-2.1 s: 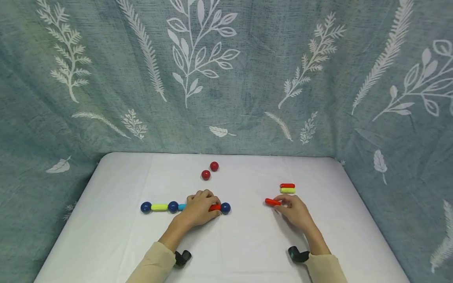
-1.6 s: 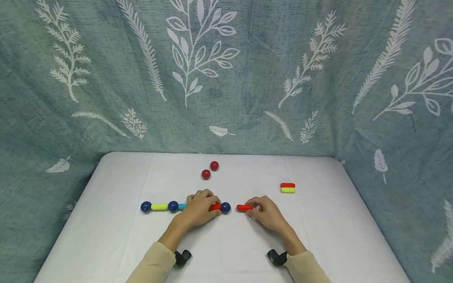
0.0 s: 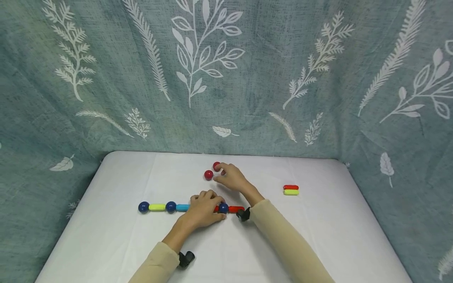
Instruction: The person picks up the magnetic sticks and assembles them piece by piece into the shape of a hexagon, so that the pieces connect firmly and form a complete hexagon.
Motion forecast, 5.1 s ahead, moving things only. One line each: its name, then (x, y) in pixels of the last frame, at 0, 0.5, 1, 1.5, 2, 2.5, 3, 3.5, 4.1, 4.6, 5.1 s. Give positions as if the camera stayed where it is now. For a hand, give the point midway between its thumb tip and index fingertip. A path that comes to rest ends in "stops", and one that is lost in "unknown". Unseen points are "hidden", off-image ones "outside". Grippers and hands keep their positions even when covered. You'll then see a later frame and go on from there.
chain of blue magnetic balls and colored sticks: (183, 208) (182, 207) (183, 208) (183, 207) (182, 207) (182, 207) (184, 207) (183, 208) (181, 196) stops
red magnetic stick: (236, 209) (236, 209) (236, 209) (236, 209) (236, 209) (236, 209) (236, 208) (236, 208) (228, 196) (224, 192) (222, 190)
red magnetic ball: (209, 175) (210, 177) (234, 188) (249, 201) (252, 209) (250, 210) (249, 208) (249, 208) (240, 199) (236, 193) (235, 191)
left hand: (231, 207) (231, 208) (231, 207) (231, 207) (231, 207) (227, 206) (181, 203) (169, 206) (167, 208) (178, 219) (191, 214)
right hand: (221, 173) (216, 176) (238, 187) (253, 200) (255, 208) (252, 208) (252, 207) (251, 206) (244, 198) (240, 191) (238, 190)

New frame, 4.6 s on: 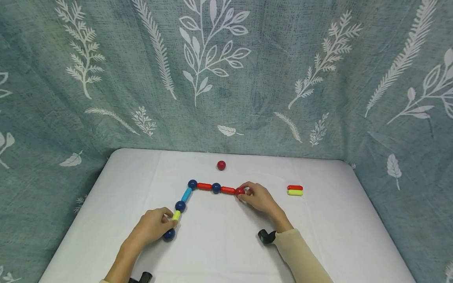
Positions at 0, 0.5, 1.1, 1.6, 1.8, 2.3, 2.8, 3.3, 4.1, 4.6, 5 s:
chain of blue magnetic balls and colored sticks: (187, 194) (187, 195) (185, 202) (186, 211) (186, 213) (186, 215) (187, 219) (189, 222) stops
red magnetic stick: (228, 190) (226, 189) (223, 188) (221, 189) (220, 191) (219, 189) (217, 191) stops
red magnetic ball: (240, 192) (238, 190) (235, 188) (233, 187) (231, 187) (230, 186) (228, 188) (225, 191) stops
left hand: (182, 216) (195, 211) (203, 222) (213, 235) (216, 237) (218, 191) (216, 190) (212, 190) (218, 189) (223, 191) (223, 191)
right hand: (244, 191) (241, 189) (239, 187) (236, 186) (235, 186) (235, 185) (232, 187) (229, 189) (231, 188) (253, 191) (279, 193)

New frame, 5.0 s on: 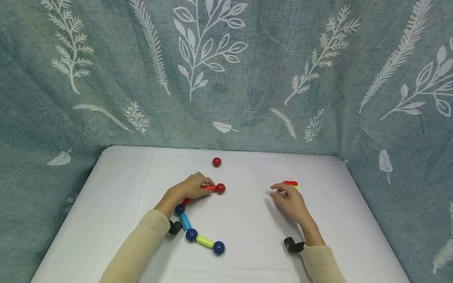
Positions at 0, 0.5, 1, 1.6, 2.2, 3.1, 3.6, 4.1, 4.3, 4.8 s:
yellow magnetic stick: (296, 187) (290, 188) (290, 189) (278, 188) (245, 187) (233, 189) stops
right hand: (275, 189) (298, 185) (296, 188) (282, 187) (251, 187) (240, 187) (238, 180) (227, 161) (224, 160) (223, 160)

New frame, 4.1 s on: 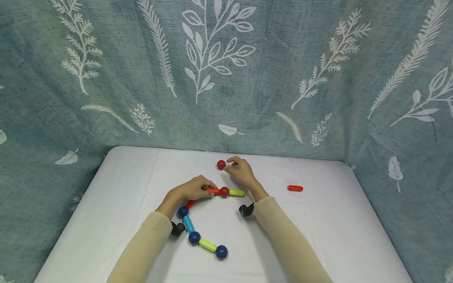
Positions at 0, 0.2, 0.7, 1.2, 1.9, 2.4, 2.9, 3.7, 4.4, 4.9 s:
chain of blue magnetic balls and colored sticks: (188, 224) (188, 224) (188, 224) (189, 224) (188, 224) (188, 224) (189, 224) (187, 220) (194, 239) (194, 239)
red magnetic ball: (222, 164) (222, 164) (221, 164) (231, 163) (249, 183) (252, 193) (249, 193) stops
left hand: (221, 191) (221, 191) (222, 191) (221, 191) (222, 191) (222, 191) (222, 191) (232, 187) (246, 193) (246, 193)
right hand: (231, 164) (229, 163) (227, 163) (236, 163) (253, 182) (256, 192) (253, 192) (263, 191) (296, 186) (297, 190)

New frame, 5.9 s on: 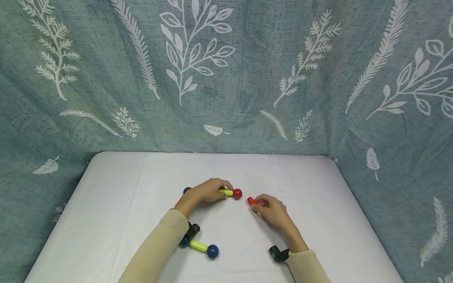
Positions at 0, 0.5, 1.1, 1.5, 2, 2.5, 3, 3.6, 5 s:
chain of blue magnetic balls and colored sticks: (185, 241) (184, 242) (180, 229) (177, 223) (178, 225) (182, 225) (187, 224) (189, 224) (194, 227)
red magnetic stick: (253, 202) (245, 203) (244, 202) (244, 202) (242, 205) (238, 210) (235, 212) stops
left hand: (235, 192) (236, 192) (229, 195) (219, 240) (221, 245) (227, 238) (233, 230) (235, 227) (210, 225)
right hand: (257, 202) (250, 202) (249, 201) (250, 201) (249, 204) (243, 209) (241, 212) (239, 212) (221, 188)

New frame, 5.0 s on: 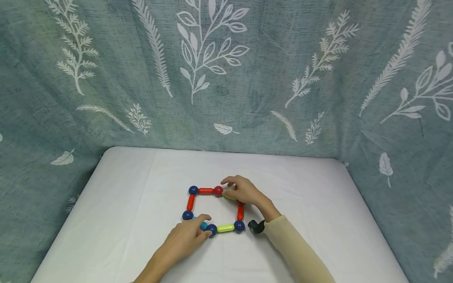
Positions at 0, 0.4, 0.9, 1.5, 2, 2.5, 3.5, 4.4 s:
chain of blue magnetic balls and colored sticks: (201, 224) (197, 220) (205, 201) (216, 186) (216, 184) (216, 183) (214, 182) (213, 182)
red magnetic stick: (206, 191) (207, 190) (230, 185) (246, 185) (250, 185) stops
red magnetic ball: (218, 191) (219, 190) (239, 191) (251, 195) (256, 194) stops
yellow magnetic stick: (229, 196) (236, 200) (245, 204) (250, 209) (252, 206) stops
red magnetic stick: (241, 212) (241, 212) (243, 223) (236, 223) (235, 219) (236, 215) (235, 216) (233, 213)
left hand: (217, 223) (223, 226) (222, 212) (222, 191) (220, 187) (218, 187) stops
right hand: (228, 187) (223, 189) (241, 190) (253, 193) (258, 193) (261, 191) (255, 189) (260, 189)

